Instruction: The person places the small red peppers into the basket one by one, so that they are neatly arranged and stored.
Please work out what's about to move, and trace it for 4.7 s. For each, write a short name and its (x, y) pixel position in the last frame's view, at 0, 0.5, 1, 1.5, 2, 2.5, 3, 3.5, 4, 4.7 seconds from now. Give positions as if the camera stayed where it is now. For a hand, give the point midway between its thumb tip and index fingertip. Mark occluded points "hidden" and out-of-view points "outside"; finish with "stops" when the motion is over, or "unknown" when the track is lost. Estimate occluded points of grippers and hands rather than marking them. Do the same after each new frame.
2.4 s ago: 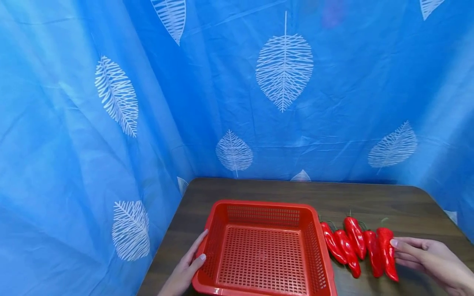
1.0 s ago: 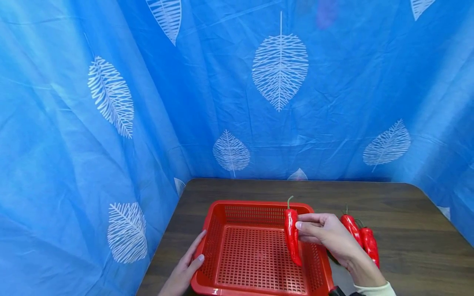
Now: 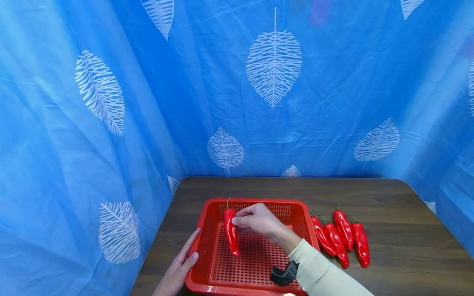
small red pepper: (230, 230) (221, 243) (217, 250) (213, 253) (215, 252) stops
right hand: (234, 221) (224, 236) (219, 242) (218, 243) (221, 241) (228, 236) (244, 231) (260, 226) (290, 218) (347, 220)

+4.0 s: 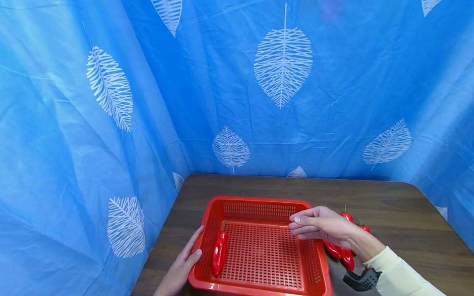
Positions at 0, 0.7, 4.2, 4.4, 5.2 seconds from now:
small red pepper: (365, 230) (365, 230) (368, 247) (369, 247) (340, 226)
right hand: (295, 220) (354, 224) (374, 241) (376, 240) (352, 218)

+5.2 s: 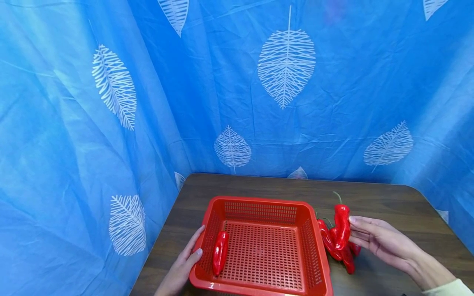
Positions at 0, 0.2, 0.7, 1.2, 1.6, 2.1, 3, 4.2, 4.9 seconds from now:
small red pepper: (342, 227) (330, 225) (289, 228) (253, 231) (237, 239) (233, 248) (233, 256) (229, 258) (229, 258)
right hand: (353, 220) (338, 218) (292, 218) (258, 222) (241, 231) (235, 242) (238, 248) (298, 222) (357, 225)

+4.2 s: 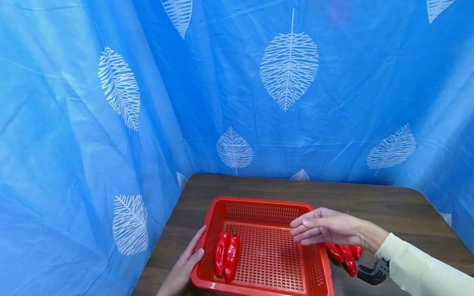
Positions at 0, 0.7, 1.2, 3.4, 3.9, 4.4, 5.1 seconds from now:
small red pepper: (356, 249) (356, 249) (356, 249) (342, 238) (305, 242) (265, 242) (234, 246)
right hand: (299, 226) (359, 231) (377, 231) (358, 227) (325, 227) (278, 228) (241, 234)

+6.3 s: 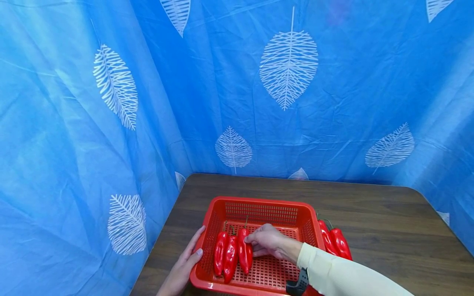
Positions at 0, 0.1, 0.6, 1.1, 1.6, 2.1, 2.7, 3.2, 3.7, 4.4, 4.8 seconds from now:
right hand: (246, 244) (246, 245) (245, 249) (246, 252) (252, 248) (273, 232) (321, 212) (347, 222) (357, 233) (348, 243) (346, 243)

